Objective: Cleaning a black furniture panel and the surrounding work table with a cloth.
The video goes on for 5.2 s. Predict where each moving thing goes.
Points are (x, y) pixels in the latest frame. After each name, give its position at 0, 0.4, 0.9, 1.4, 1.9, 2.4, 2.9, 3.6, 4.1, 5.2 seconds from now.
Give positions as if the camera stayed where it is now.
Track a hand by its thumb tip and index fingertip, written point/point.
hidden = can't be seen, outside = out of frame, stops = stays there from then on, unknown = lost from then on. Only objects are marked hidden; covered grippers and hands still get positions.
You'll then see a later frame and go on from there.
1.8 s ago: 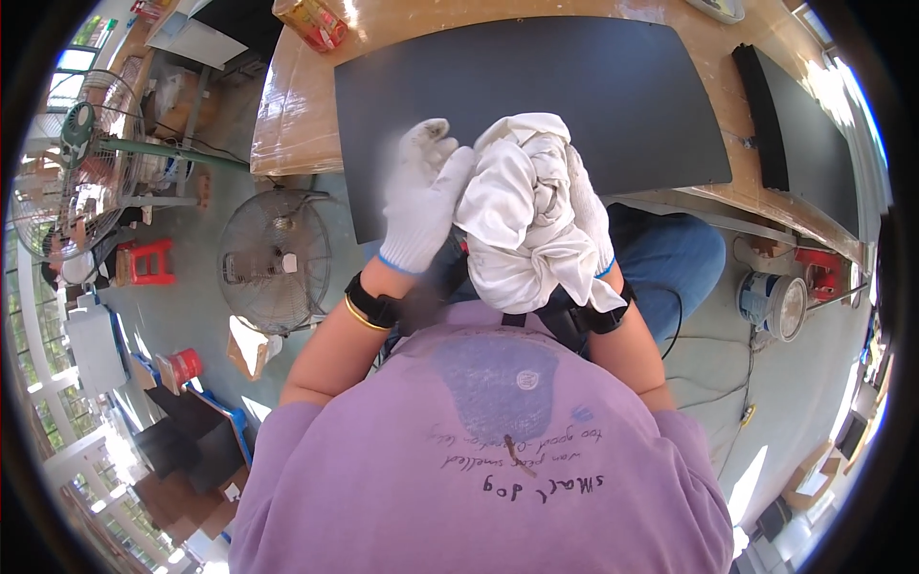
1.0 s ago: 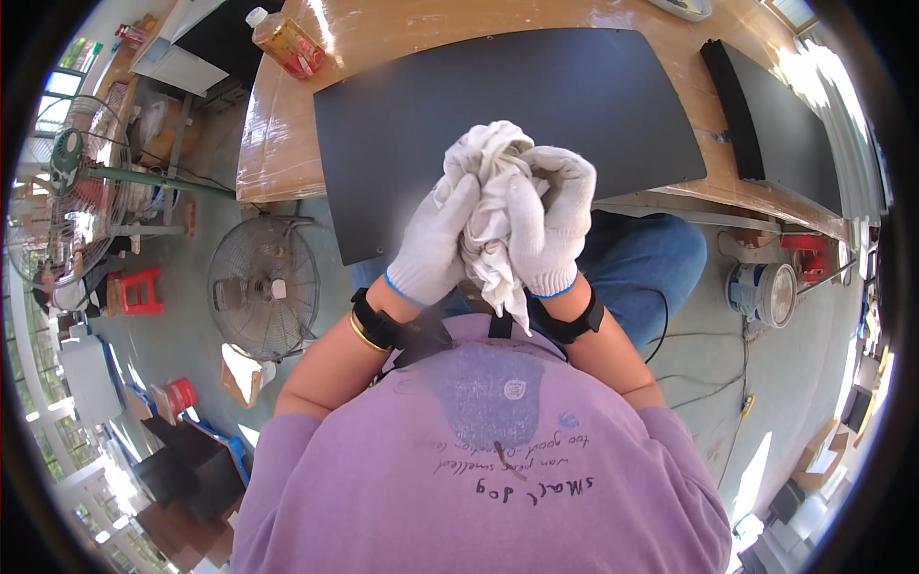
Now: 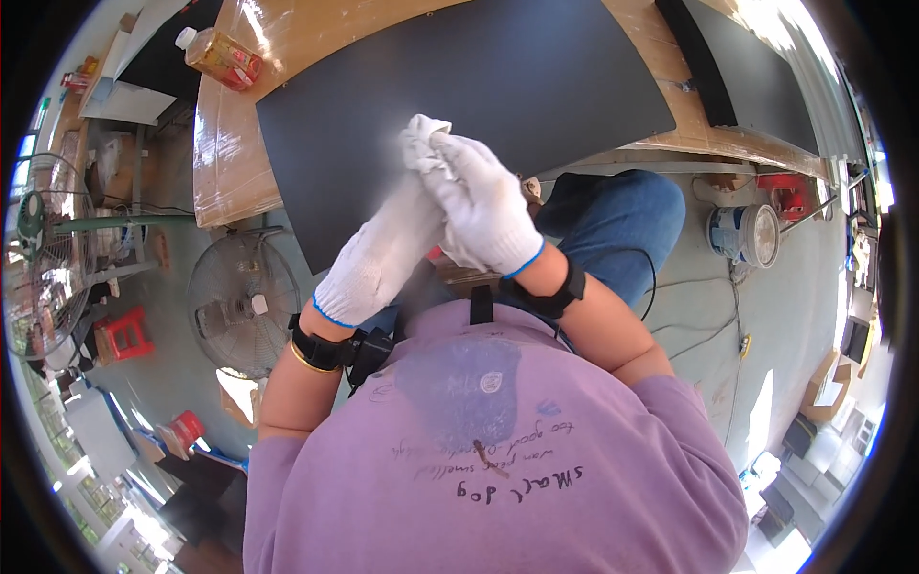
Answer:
white cleaning cloth: (427, 155) (633, 156) (554, 171) (575, 166) (571, 158) (652, 151) (652, 135) (607, 52) (614, 30) (564, 68)
left hand: (351, 189)/(413, 177) (267, 225)/(269, 219) (306, 217)/(320, 228) (308, 216)/(323, 226) (313, 210)/(329, 219) (300, 219)/(320, 232) (305, 215)/(316, 208) (315, 222)/(323, 213) stops
right hand: (436, 176)/(437, 140) (636, 130)/(635, 118) (545, 165)/(549, 155) (567, 150)/(569, 138) (579, 170)/(565, 138) (652, 116)/(659, 112) (643, 101)/(653, 108) (583, 18)/(591, 20) (593, 6)/(600, 5) (539, 30)/(548, 32)

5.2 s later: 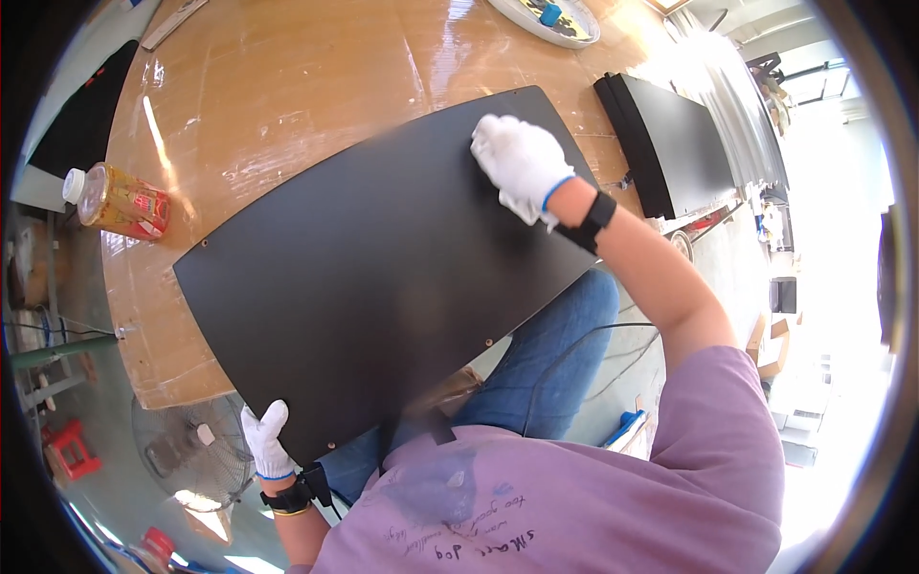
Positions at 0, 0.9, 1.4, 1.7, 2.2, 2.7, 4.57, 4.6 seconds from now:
white cleaning cloth: (510, 187) (520, 144) (545, 123) (464, 179) (505, 153) (284, 256) (448, 370) (459, 369)
left hand: (280, 405)/(278, 382) (288, 405)/(284, 381) (292, 401)/(286, 382) (288, 402)/(287, 380) (294, 399)/(294, 380) (300, 392)/(299, 375) (273, 396)/(293, 403) (273, 397)/(293, 403)
right hand: (485, 142)/(492, 142) (489, 107)/(500, 105) (521, 81)/(530, 85) (428, 123)/(437, 121) (488, 101)/(497, 99) (206, 307)/(204, 290) (378, 359)/(376, 344) (391, 351)/(390, 336)

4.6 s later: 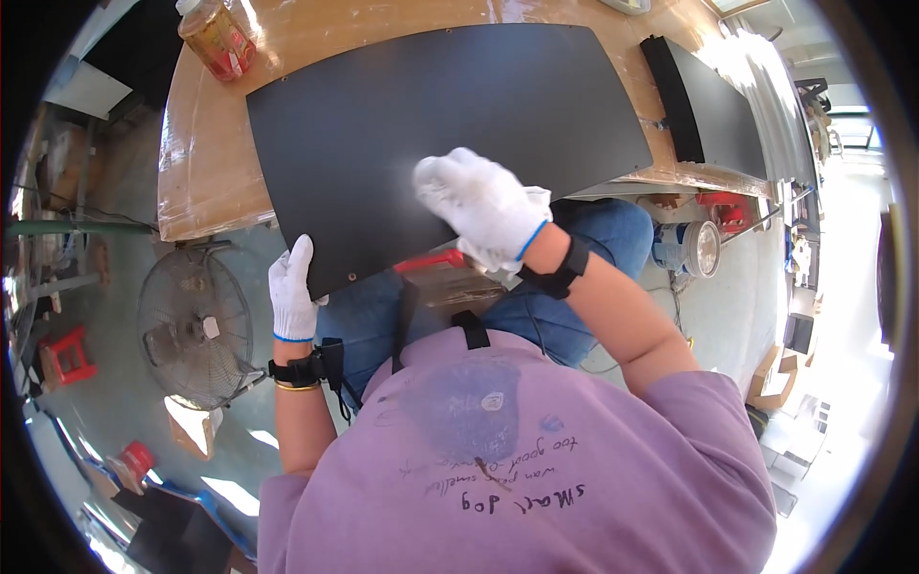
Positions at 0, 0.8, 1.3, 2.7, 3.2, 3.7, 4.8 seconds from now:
white cleaning cloth: (495, 230) (553, 145) (485, 159) (459, 230) (647, 217) (536, 276) (567, 280)
black furniture panel: (448, 141) (448, 141) (448, 141) (453, 121) (471, 133) (479, 130) (487, 130)
left hand: (302, 235)/(319, 252) (304, 229)/(320, 247) (303, 233)/(322, 248) (293, 233)/(324, 224) (296, 239)/(306, 226) (292, 263)/(308, 235) (413, 306)/(413, 285)
right hand: (434, 198)/(436, 187) (520, 100)/(515, 89) (449, 141)/(430, 123) (413, 246)/(402, 242) (658, 176)/(655, 188) (548, 204)/(516, 218) (575, 203)/(558, 233)

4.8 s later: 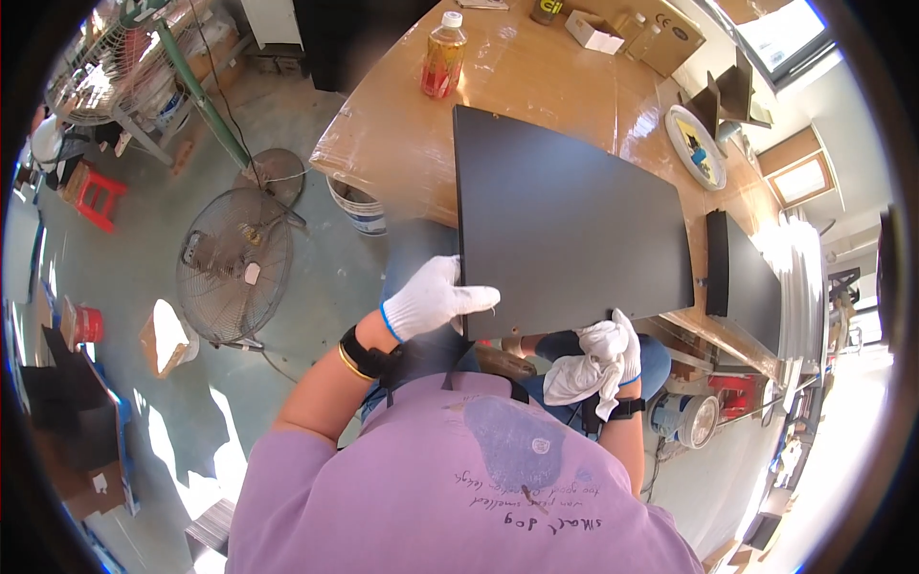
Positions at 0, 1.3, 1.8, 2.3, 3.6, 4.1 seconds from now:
white cleaning cloth: (590, 366) (600, 371) (663, 359) (702, 363) (720, 349) (738, 360)
black furniture panel: (574, 230) (632, 224) (694, 274) (727, 293) (736, 282) (750, 281)
left hand: (497, 296)/(497, 290) (496, 292)/(500, 280) (616, 260)/(621, 251) (682, 283)/(683, 277) (711, 283)/(683, 277) (719, 279)/(687, 279)
right hand: (617, 308)/(598, 323) (622, 332)/(625, 316) (690, 328)/(679, 338) (726, 336)/(719, 342) (747, 322)/(734, 336) (763, 332)/(751, 336)

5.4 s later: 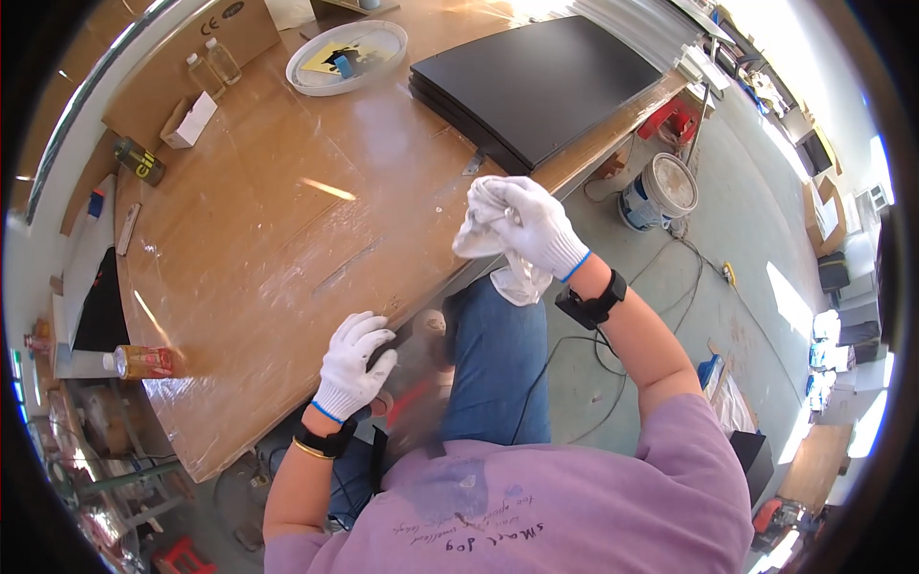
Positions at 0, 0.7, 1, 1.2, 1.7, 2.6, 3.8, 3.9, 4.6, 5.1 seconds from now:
white cleaning cloth: (498, 241) (347, 382) (476, 186) (479, 140) (569, 219) (401, 129) (254, 150) (195, 220) (299, 240) (318, 125)
tea bottle with red label and white cap: (145, 362) (145, 362) (145, 362) (145, 362) (145, 362) (145, 362) (145, 362) (145, 362) (147, 356) (151, 409)
left hand: (390, 356)/(387, 337) (260, 389)/(256, 384) (266, 389)/(258, 384) (268, 391)/(260, 387) (265, 391)/(259, 386) (271, 390)/(265, 390) (229, 422)/(216, 418) (230, 426)/(217, 423) (158, 367)/(140, 355) (166, 409)/(146, 401)
right hand: (494, 228)/(479, 200) (345, 353)/(327, 336) (402, 116)/(402, 102) (432, 95)/(428, 83) (534, 177)/(538, 162) (406, 134)/(416, 119) (246, 163)/(252, 142) (190, 225)/(196, 209) (301, 225)/(295, 214) (298, 130)/(311, 118)

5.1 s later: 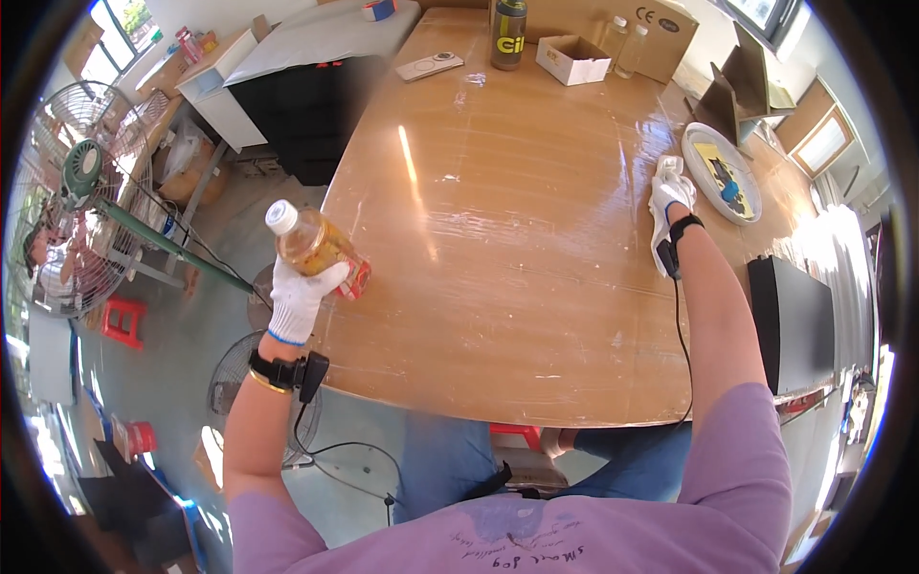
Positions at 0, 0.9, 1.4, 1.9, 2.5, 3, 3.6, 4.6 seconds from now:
white cleaning cloth: (666, 194) (354, 450) (691, 262) (498, 179) (450, 352) (721, 414) (407, 255) (705, 359)
tea bottle with red label and white cap: (319, 250) (219, 424) (245, 363) (250, 363) (275, 325) (298, 286) (301, 295) (295, 281)
left hand: (341, 269)/(315, 232) (254, 420)/(201, 381) (275, 360)/(235, 332) (275, 355)/(234, 322) (298, 322)/(253, 288) (324, 282)/(281, 253) (324, 296)/(297, 273) (318, 287)/(291, 256)
right hand: (653, 180)/(662, 180) (323, 413)/(304, 415) (729, 254)/(731, 242) (500, 221)/(501, 200) (480, 394)/(474, 373) (733, 402)/(742, 385) (430, 285)/(420, 253) (692, 378)/(709, 365)

